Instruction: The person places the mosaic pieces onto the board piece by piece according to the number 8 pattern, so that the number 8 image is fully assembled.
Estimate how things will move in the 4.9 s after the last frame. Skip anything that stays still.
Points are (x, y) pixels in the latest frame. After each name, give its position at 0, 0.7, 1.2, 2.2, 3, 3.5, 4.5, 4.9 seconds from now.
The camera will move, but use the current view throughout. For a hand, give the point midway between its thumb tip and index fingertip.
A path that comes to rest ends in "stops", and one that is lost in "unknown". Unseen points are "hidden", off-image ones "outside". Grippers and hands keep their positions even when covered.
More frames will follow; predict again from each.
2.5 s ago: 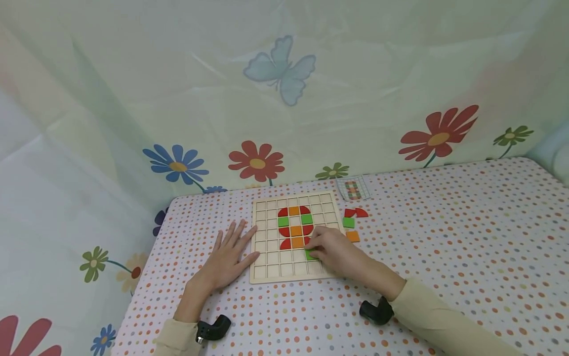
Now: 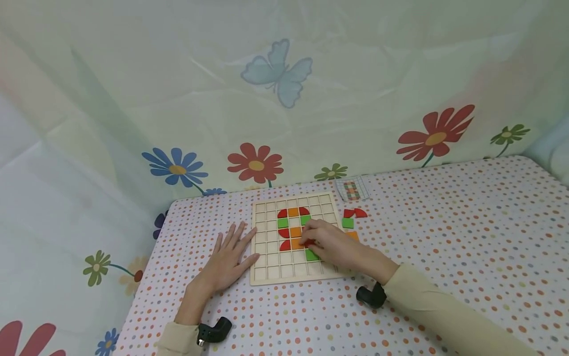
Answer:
green square tile: (348, 223) (348, 221) (348, 222) (332, 222) (286, 257) stops
right hand: (317, 248) (354, 226) (356, 224) (340, 225) (295, 256) (294, 257) (311, 254) (355, 246)

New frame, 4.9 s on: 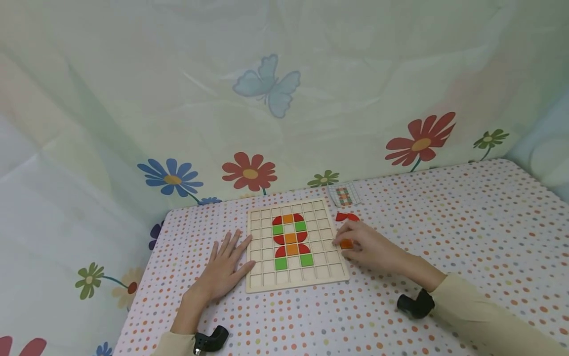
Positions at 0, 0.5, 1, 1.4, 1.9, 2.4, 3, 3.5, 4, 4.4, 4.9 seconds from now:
orange square tile: (346, 243) (350, 244) (358, 244) (324, 250) (295, 272) stops
right hand: (349, 250) (356, 246) (362, 247) (334, 250) (303, 272) (302, 274) (304, 272) (327, 249) (357, 213) (360, 216) (363, 218)

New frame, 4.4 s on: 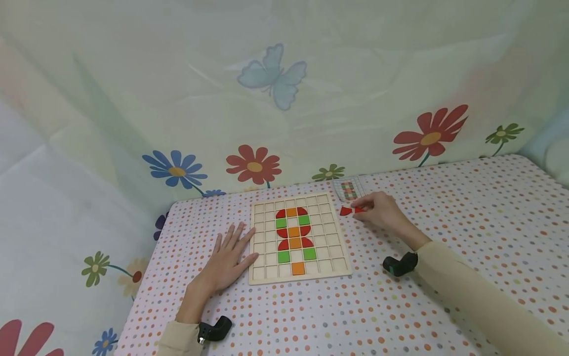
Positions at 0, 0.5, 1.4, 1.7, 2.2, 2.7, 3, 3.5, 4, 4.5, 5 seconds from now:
red quarter-circle tile: (360, 210) (362, 211) (312, 264) stops
red quarter-circle tile: (345, 211) (345, 211) (345, 211) (345, 211) (345, 211) (345, 211) (345, 211) (345, 210) (346, 210) (346, 208) (297, 237)
right hand: (365, 211) (368, 214) (320, 262) (317, 264) (320, 266) (323, 261) (345, 220) (352, 214) (355, 212) (354, 210) (306, 237)

